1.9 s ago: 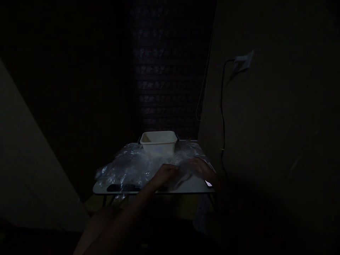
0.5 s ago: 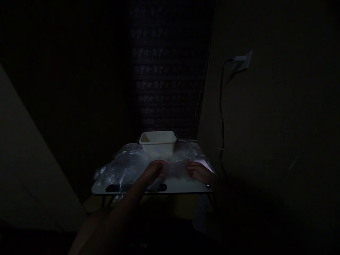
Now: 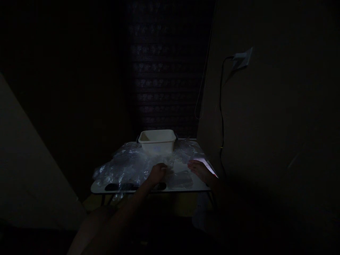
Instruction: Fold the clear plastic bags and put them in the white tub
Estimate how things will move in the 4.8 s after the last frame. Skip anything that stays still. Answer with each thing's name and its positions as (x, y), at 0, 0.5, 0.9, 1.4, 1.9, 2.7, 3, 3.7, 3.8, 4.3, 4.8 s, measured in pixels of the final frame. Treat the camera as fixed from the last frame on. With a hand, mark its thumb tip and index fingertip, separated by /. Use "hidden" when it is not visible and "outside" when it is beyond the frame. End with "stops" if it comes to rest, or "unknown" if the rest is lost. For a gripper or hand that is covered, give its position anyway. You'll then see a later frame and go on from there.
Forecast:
clear plastic bag: (179, 177) (177, 181) (177, 181) (178, 181) (180, 181) (181, 176) (183, 178) (180, 175) (179, 172) (178, 168) (180, 171)
left hand: (166, 171)/(169, 169) (179, 195)/(175, 179) (179, 197)/(176, 179) unknown
right hand: (191, 165)/(189, 162) (175, 183)/(171, 174) (172, 187)/(171, 177) (180, 185)/(179, 175) (186, 181)/(187, 172) (192, 168)/(194, 182) (184, 168)/(181, 175) unknown

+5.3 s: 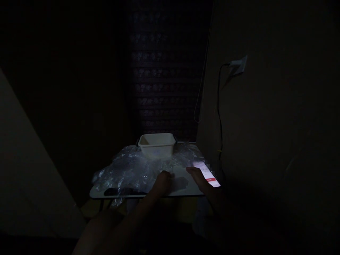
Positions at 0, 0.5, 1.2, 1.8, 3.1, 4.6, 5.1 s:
left hand: (170, 180)/(174, 179) (182, 204)/(179, 181) unknown
right hand: (189, 171)/(186, 169) (177, 190)/(174, 180) unknown

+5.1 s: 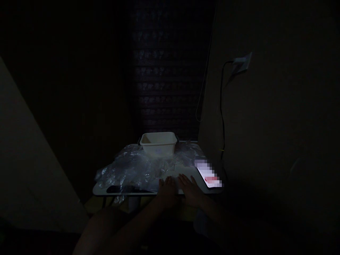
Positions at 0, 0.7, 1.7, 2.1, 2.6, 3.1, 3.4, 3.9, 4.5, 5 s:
clear plastic bag: (180, 186) (178, 186) (181, 185) (182, 185) (181, 182) (178, 178) (175, 176) (168, 175) (162, 144) (162, 136)

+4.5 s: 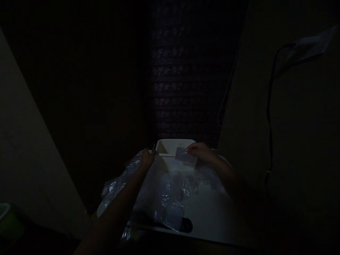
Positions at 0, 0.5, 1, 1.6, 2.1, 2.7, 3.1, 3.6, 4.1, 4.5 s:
clear plastic bag: (185, 157) (183, 145) (170, 161) (168, 164) (169, 162) hidden hidden hidden hidden hidden
left hand: (155, 150)/(150, 149) (157, 158)/(153, 150) (156, 166)/(154, 153) (156, 165)/(153, 153) (157, 163)/(155, 155) (158, 152)/(157, 152) (156, 153)/(156, 151) (167, 172)/(169, 168) (180, 178)/(180, 177) (184, 179)/(185, 178)
right hand: (187, 151)/(186, 153) (185, 142)/(184, 144) (171, 157)/(170, 157) (169, 159)/(168, 155) (173, 153)/(173, 158) (183, 156)/(185, 160) (183, 156)/(181, 156) (200, 159)/(195, 157) (241, 185)/(232, 175) (246, 188)/(239, 186)

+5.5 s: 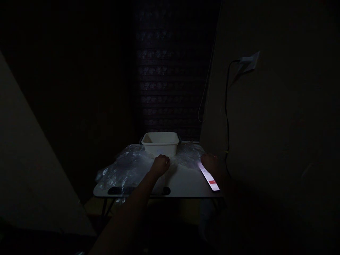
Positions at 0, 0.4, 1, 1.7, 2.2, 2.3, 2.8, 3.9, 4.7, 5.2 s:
clear plastic bag: (188, 157) (186, 160) (182, 167) (177, 166) (178, 165) (179, 166) (179, 172) (181, 164) (176, 162) (181, 160)
left hand: (169, 163)/(170, 163) (182, 166)/(180, 155) (171, 158)/(175, 156) (164, 153)/(163, 156) (160, 148)/(159, 153) (159, 148)/(159, 152) (157, 147)/(157, 147) (176, 154)/(177, 155) (164, 151)/(163, 155) (171, 152)/(169, 150)
right hand: (204, 159)/(203, 161) (187, 157)/(185, 158) (187, 156)/(185, 157) (194, 155)/(192, 156) (200, 155)/(200, 157) (200, 157)/(199, 158) (200, 158)/(199, 154) (199, 159)/(194, 146) (189, 151)/(189, 154) (195, 145)/(194, 147)

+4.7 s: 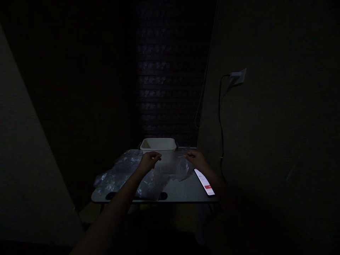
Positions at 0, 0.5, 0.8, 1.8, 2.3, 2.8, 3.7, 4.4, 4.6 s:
clear plastic bag: (173, 166) (178, 164) (179, 164) (183, 159) (184, 173) (180, 181) stops
left hand: (162, 155)/(161, 160) (168, 157)/(167, 155) (169, 157)/(168, 158) (171, 155)/(171, 155) (168, 179)/(175, 172) (168, 186)/(171, 182) (166, 178)/(168, 173) (174, 168)/(176, 171) (177, 168)/(179, 172)
right hand: (185, 156)/(185, 159) (190, 150)/(190, 153) (190, 153)/(190, 154) (197, 156)/(195, 155) (197, 176)/(193, 177) (195, 185)/(188, 182) (180, 196)/(176, 186) (179, 199)/(174, 189) (180, 199)/(174, 188)

